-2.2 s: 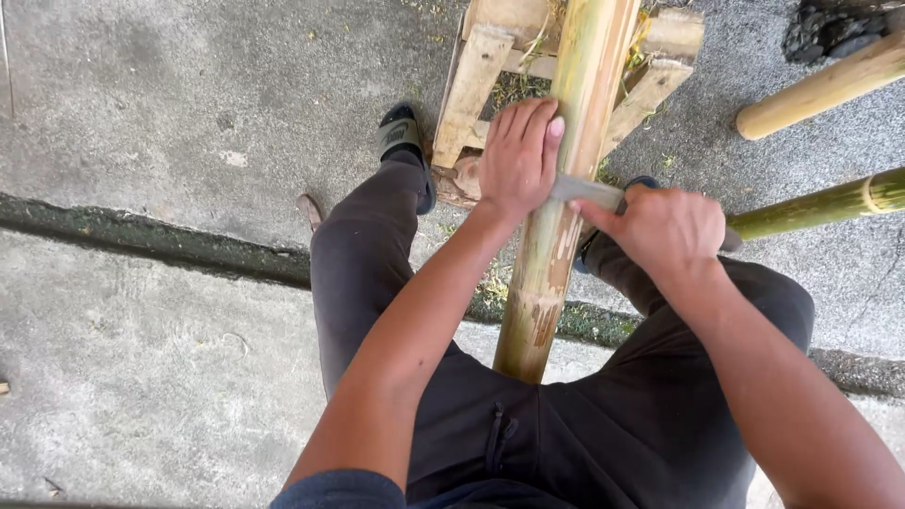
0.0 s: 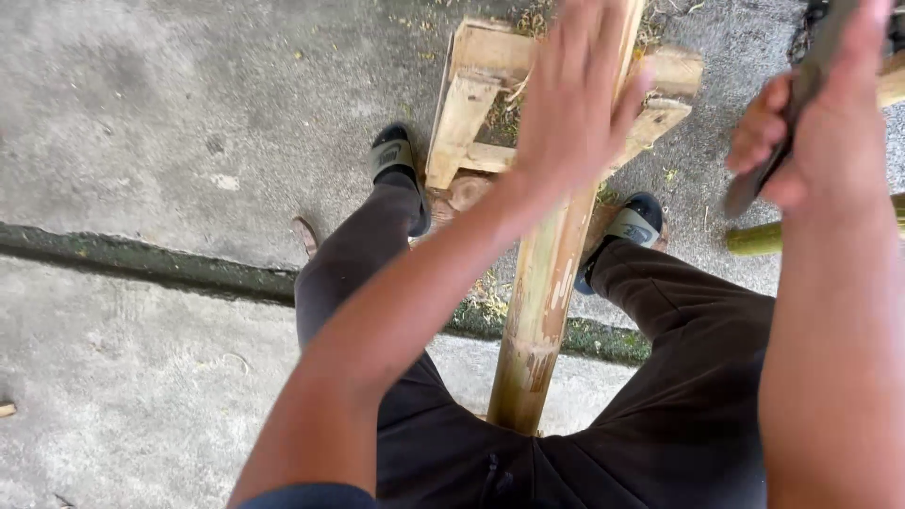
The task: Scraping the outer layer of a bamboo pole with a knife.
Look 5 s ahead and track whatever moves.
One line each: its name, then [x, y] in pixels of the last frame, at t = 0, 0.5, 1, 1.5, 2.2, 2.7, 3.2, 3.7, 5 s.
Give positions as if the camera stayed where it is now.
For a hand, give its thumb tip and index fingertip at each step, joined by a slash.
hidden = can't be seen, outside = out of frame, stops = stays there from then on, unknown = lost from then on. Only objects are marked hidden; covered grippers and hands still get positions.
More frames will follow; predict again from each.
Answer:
straight knife with dark handle: [813, 73] [825, 131] [819, 116] [816, 109] [813, 111] [818, 114] [813, 113] [798, 117] [616, 231]
thick, partly scraped bamboo pole: [564, 205] [577, 191] [570, 189] [576, 198] [577, 187] [580, 188] [580, 193] [585, 186] [582, 180]
left hand: [647, 121]/[610, 45] [610, 187]/[576, 129] [620, 88]/[544, 51] [596, 218]/[522, 181] [588, 272]/[536, 232] [578, 255]/[531, 208] [587, 250]/[538, 207] [599, 250]/[551, 202] [558, 233]/[561, 241]
right hand: [849, 46]/[785, 111] [813, 118]/[787, 164] [809, 106]/[783, 154] [810, 97]/[782, 150] [812, 96]/[782, 150] [814, 94]/[785, 149] [812, 93]/[784, 147] [818, 102]/[770, 155] [590, 258]/[645, 260]

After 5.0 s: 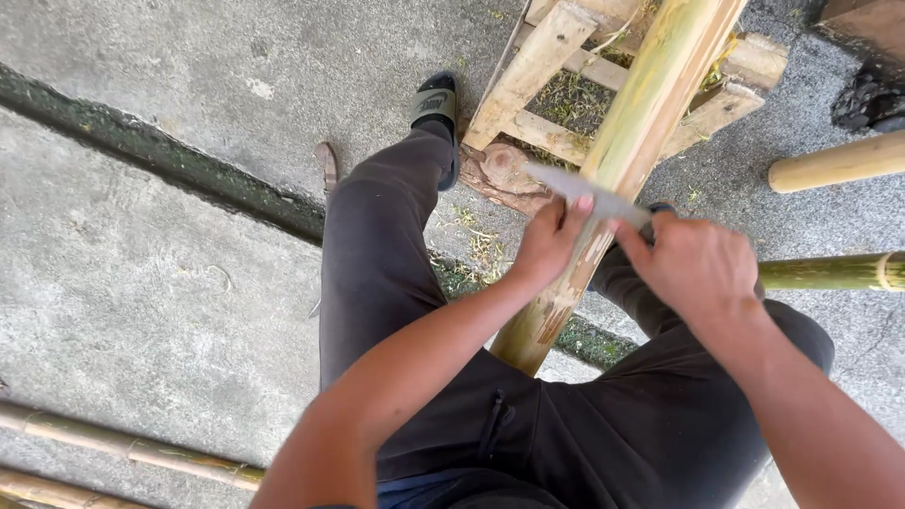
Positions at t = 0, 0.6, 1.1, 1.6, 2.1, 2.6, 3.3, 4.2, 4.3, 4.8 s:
straight knife with dark handle: [639, 219] [640, 215] [640, 219] [637, 230] [643, 194] [635, 214] [642, 195] [619, 229] [624, 210] [628, 195]
thick, partly scraped bamboo pole: [622, 158] [618, 158] [620, 160] [624, 151] [625, 150] [627, 141] [626, 150] [638, 130] [636, 145] [633, 135]
left hand: [582, 208]/[576, 221] [585, 208]/[571, 224] [592, 201]/[574, 225] [588, 204]/[576, 227] [593, 194]/[579, 219] [587, 192]/[575, 208] [595, 186]/[582, 209] [575, 206]/[566, 229] [580, 195]/[569, 221] [578, 191]/[574, 222]
right hand: [611, 236]/[661, 252] [611, 235]/[662, 250] [614, 232]/[668, 247] [614, 230]/[669, 243] [616, 223]/[673, 237] [613, 223]/[670, 237] [618, 218]/[673, 233] [595, 228]/[649, 238] [594, 219]/[650, 231] [595, 214]/[654, 229]

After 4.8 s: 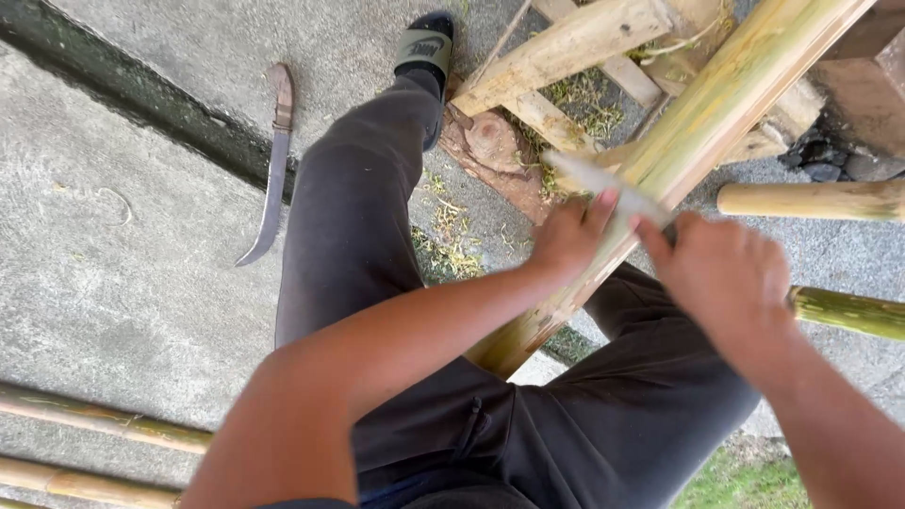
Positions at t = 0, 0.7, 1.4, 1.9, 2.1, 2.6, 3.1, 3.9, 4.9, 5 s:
straight knife with dark handle: [659, 216] [807, 215] [837, 217] [822, 223] [796, 220] [633, 272] [615, 265] [675, 224] [605, 274] [608, 263]
thick, partly scraped bamboo pole: [676, 156] [679, 186] [665, 189] [671, 192] [669, 201] [672, 200] [672, 195] [651, 191] [682, 202] [683, 202]
left hand: [606, 201]/[583, 228] [614, 310]/[616, 246] [632, 257]/[616, 180] [621, 286]/[590, 212] [581, 329]/[565, 256] [561, 323]/[549, 285] [571, 235]/[562, 253] [619, 200]/[577, 169] [553, 324]/[522, 264] [557, 343]/[524, 273]
right hand: [632, 232]/[681, 258] [847, 231]/[769, 250] [849, 213]/[789, 236] [817, 215]/[783, 235] [795, 214]/[754, 235] [627, 286]/[646, 299] [611, 286]/[628, 301] [671, 233]/[670, 256] [598, 288]/[617, 291] [598, 280]/[619, 287]

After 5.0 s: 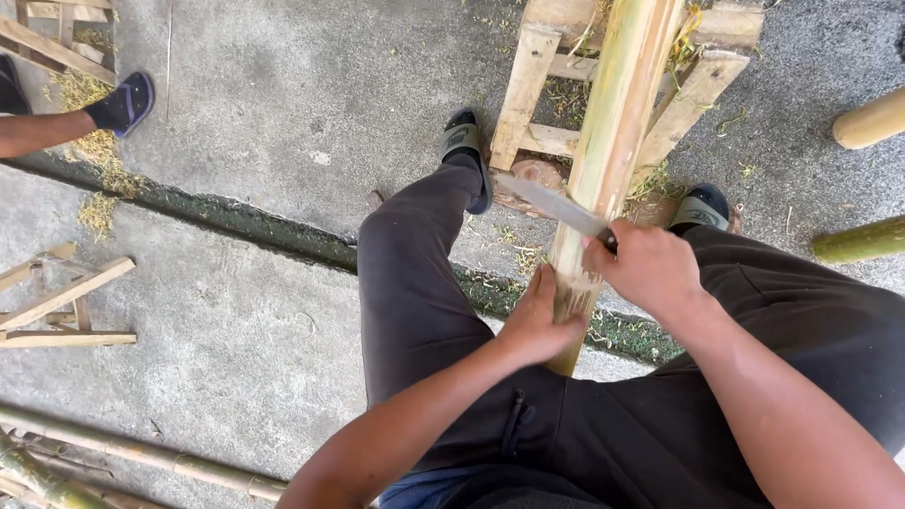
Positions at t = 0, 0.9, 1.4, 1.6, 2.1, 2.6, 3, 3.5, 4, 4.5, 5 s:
straight knife with dark handle: [594, 229] [616, 195] [623, 201] [604, 259] [597, 276] [605, 272] [606, 274] [605, 273] [604, 272] [599, 264] [603, 272]
thick, partly scraped bamboo pole: [608, 150] [611, 161] [606, 154] [582, 143] [571, 140] [562, 141] stops
left hand: [585, 319]/[541, 268] [608, 351]/[576, 309] [591, 321]/[566, 281] [617, 347]/[579, 295] [643, 355]/[610, 332] [582, 327]/[555, 274] [587, 332]/[554, 271] [589, 330]/[555, 270] [593, 335]/[556, 267] [594, 330]/[553, 264] [589, 323]/[557, 268]
right hand: [587, 246]/[620, 248] [603, 214]/[639, 207] [617, 224]/[648, 235] [598, 270]/[639, 274] [581, 292]/[636, 283] [582, 292]/[640, 288] [583, 294]/[638, 291] [582, 291]/[638, 292] [575, 289]/[634, 293] [569, 284]/[628, 285] [575, 290]/[633, 290]

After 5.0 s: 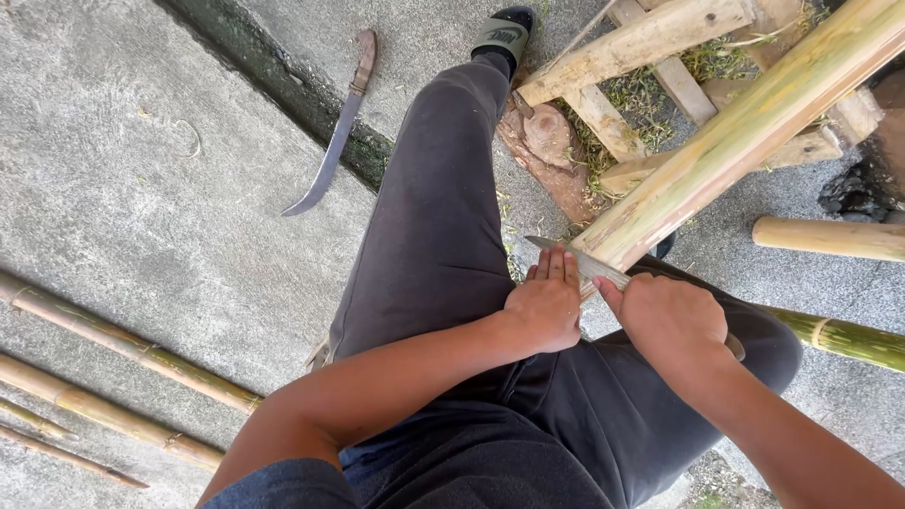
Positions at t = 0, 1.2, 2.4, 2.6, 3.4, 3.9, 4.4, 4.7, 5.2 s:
right hand: [601, 287]/[645, 311] [598, 281]/[640, 310] [593, 281]/[633, 307] stops

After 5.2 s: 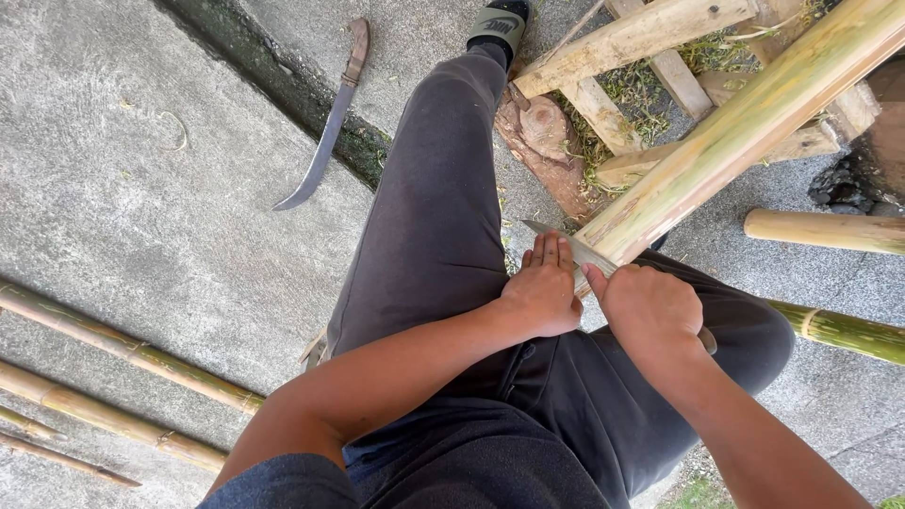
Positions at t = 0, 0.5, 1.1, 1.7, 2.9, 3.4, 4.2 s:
straight knife with dark handle: [612, 270] [612, 270] [610, 263] [609, 260] [631, 269] [629, 271] [785, 238]
thick, partly scraped bamboo pole: [715, 143] [715, 143] [715, 143] [715, 143] [715, 143] [715, 143] [734, 150]
left hand: [569, 301]/[557, 238] [571, 305]/[559, 240] [571, 295]/[561, 234] [570, 289]/[560, 227] [571, 305]/[579, 241] [565, 311]/[574, 245] [614, 295]/[617, 223]
right hand: [589, 271]/[627, 301] [588, 270]/[626, 298] [586, 268]/[622, 296] [585, 263]/[623, 286] [605, 267]/[644, 300] [603, 271]/[645, 299] [758, 233]/[740, 257]

